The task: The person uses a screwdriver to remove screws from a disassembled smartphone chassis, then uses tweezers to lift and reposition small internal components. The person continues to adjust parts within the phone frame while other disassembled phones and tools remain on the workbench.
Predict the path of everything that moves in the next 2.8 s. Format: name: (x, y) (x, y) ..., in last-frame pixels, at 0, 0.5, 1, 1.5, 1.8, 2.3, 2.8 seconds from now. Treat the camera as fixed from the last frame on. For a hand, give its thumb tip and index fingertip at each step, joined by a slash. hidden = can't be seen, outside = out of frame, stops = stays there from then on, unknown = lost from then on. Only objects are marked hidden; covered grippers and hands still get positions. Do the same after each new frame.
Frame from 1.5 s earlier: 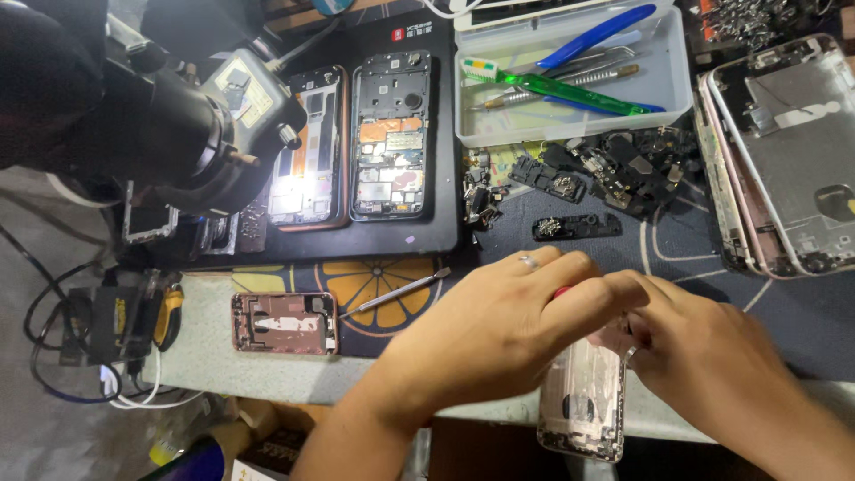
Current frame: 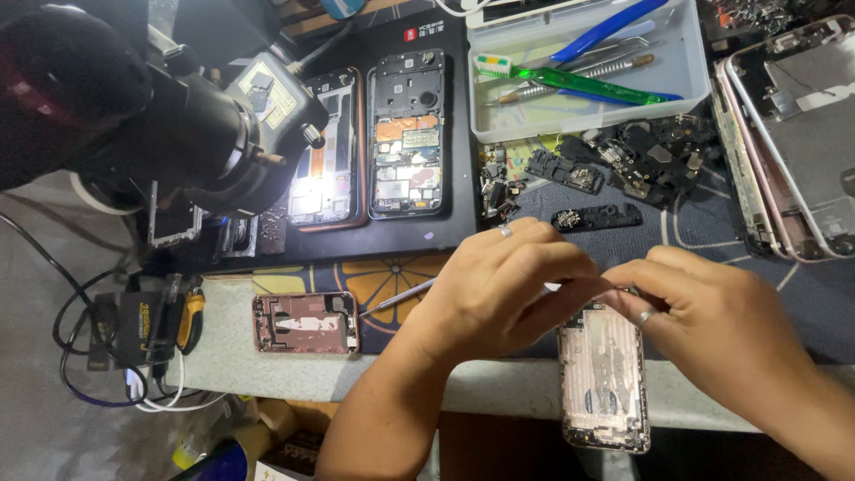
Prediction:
small red-topped precision screwdriver: (577, 285) (521, 288) hidden hidden hidden hidden hidden
pale gold smartphone chassis: (603, 374) (603, 374) (603, 374) (622, 378) (626, 377) (629, 379) (637, 381)
left hand: (596, 291)/(573, 264) (534, 291)/(487, 281) (583, 312)/(571, 297) (613, 312)/(610, 303) (622, 313)/(624, 300) (633, 312)/(643, 297) (629, 319)/(666, 301)
right hand: (603, 307)/(609, 281) (576, 229)/(576, 203) (627, 324)/(629, 276) (625, 319)/(633, 287) (629, 318)/(638, 289) (630, 312)/(640, 292) (642, 315)/(645, 289)

